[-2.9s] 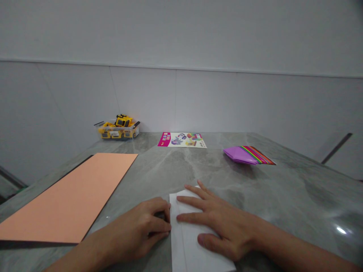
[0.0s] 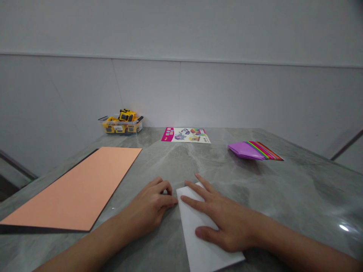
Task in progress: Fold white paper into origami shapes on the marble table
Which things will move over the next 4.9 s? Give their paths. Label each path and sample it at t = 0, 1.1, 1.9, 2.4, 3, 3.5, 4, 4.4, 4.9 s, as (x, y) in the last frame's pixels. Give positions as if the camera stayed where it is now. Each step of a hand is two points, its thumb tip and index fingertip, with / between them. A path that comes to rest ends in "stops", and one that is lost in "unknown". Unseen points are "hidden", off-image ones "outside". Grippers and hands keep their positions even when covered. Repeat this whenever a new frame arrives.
white folded paper: (204, 221) (204, 222) (204, 222) (204, 222) (206, 222) (208, 220) (206, 211) (201, 213) (201, 216)
left hand: (170, 201)/(181, 208) (171, 213)/(183, 224) (172, 213)/(184, 224) (191, 245)/(189, 217) (198, 253)/(191, 221) (192, 243)/(192, 219) (179, 190)/(180, 207) (186, 210)/(187, 233) (186, 210)/(184, 237)

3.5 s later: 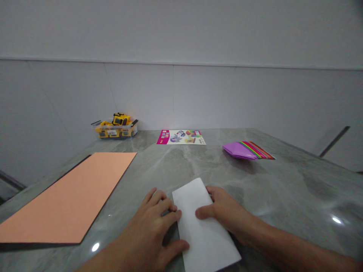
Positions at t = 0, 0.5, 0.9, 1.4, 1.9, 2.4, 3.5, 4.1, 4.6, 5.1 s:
white folded paper: (203, 224) (200, 214) (195, 217) (194, 220) (194, 225) (195, 234) (193, 246) (187, 240) (186, 233) (179, 225)
left hand: (186, 248)/(186, 223) (172, 195)/(174, 212) (179, 215)/(181, 238) (179, 215)/(178, 243) (172, 201)/(173, 223) (174, 207)/(171, 234) (173, 207)/(162, 234) (172, 200)/(167, 230) (175, 204)/(176, 226) (167, 199)/(167, 216)
right hand: (199, 216)/(192, 196) (197, 204)/(189, 185) (193, 211)/(188, 191) (192, 214)/(187, 191) (191, 221)/(184, 194) (191, 200)/(187, 209) (196, 191)/(206, 223) (191, 201)/(194, 226) (192, 201)/(194, 231) (191, 213)/(199, 243)

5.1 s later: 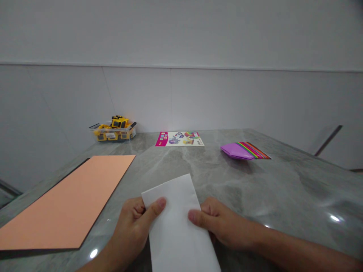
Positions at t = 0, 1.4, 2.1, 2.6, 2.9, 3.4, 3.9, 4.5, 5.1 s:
white folded paper: (179, 226) (171, 198) (170, 208) (174, 229) (172, 231) (169, 238) (174, 235) (180, 265) (173, 264)
left hand: (167, 201)/(167, 218) (173, 198)/(176, 204) (158, 186)/(163, 195) (165, 191)/(163, 212) (165, 194)/(159, 214) (168, 197)/(166, 209) (169, 197)/(172, 203) (202, 239)/(184, 256) (188, 223)/(166, 239)
right hand: (190, 214)/(199, 243) (185, 203)/(189, 215) (182, 235)/(189, 254) (195, 239)/(189, 260) (195, 209)/(195, 235) (190, 203)/(200, 239) (193, 212)/(200, 258) outside (186, 255)/(214, 269)

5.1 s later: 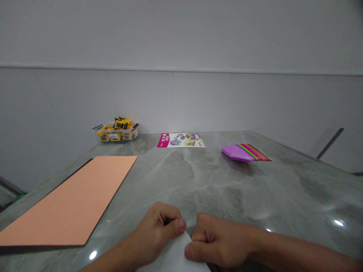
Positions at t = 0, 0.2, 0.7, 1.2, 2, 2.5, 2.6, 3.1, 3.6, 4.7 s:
white folded paper: (175, 261) (173, 258) (171, 245) (179, 252) (193, 260) (180, 243) (178, 247) (185, 249) (179, 215) (189, 230)
left hand: (190, 222)/(168, 237) (184, 216)/(165, 232) (169, 195)/(153, 212) (174, 223)/(166, 239) (187, 240)/(176, 262) (176, 199)/(167, 215) (180, 207)/(170, 224) (177, 203)/(164, 221) (169, 184)/(168, 195) (184, 215)/(188, 228)
right hand: (188, 253)/(214, 267) (191, 253)/(213, 262) (188, 233)/(197, 241) (196, 234)/(208, 240) (200, 242)/(206, 257) (190, 223)/(205, 233) (187, 233)/(206, 241) (186, 228)/(205, 234) (189, 192)/(197, 203) (195, 212)/(190, 212)

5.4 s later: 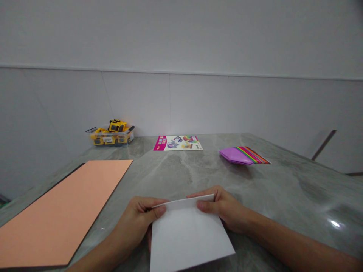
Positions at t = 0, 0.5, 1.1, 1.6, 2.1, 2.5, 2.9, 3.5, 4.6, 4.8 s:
white folded paper: (189, 232) (181, 245) (197, 264) (199, 266) (189, 258) (178, 244) (183, 256) (195, 260) (194, 229) (197, 233)
left hand: (170, 208)/(173, 213) (171, 207)/(168, 226) (184, 225)/(170, 253) (181, 229)/(155, 254) (174, 213)/(153, 235) (164, 200)/(151, 222) (171, 236)/(148, 253) (182, 244)/(160, 259) (170, 246)/(180, 200) (175, 264)/(187, 217)
right hand: (197, 208)/(186, 203) (190, 224)/(191, 228) (185, 243)/(193, 256) (182, 254)/(204, 257) (187, 229)/(208, 233) (191, 210)/(205, 220) (189, 211)/(208, 220) (188, 207)/(208, 227) (196, 192)/(192, 192) (196, 194)/(194, 193)

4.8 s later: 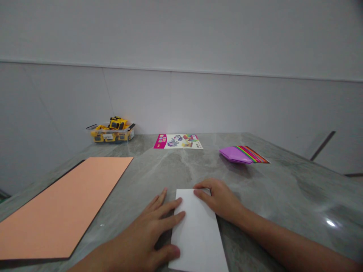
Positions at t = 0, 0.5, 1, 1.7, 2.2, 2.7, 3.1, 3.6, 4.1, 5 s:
white folded paper: (197, 228) (197, 225) (195, 226) (191, 221) (187, 226) (186, 229) (187, 229) (183, 234) (187, 229) (192, 229)
left hand: (175, 257)/(187, 213) (181, 269)/(181, 204) (180, 264)/(175, 193) (162, 187)/(170, 186) (165, 193)/(175, 198) (161, 192)/(169, 203) (163, 194)/(171, 204) (161, 193)/(171, 203) (169, 201)/(178, 197) (172, 212)/(167, 185)
right hand: (195, 191)/(193, 190) (196, 199)/(196, 185) (194, 209)/(174, 199) (196, 211)/(179, 191) (201, 230)/(168, 219) (187, 242)/(166, 230) (192, 242)/(168, 230) (190, 242)/(165, 234) (196, 242)/(168, 226) (185, 227)/(169, 215)

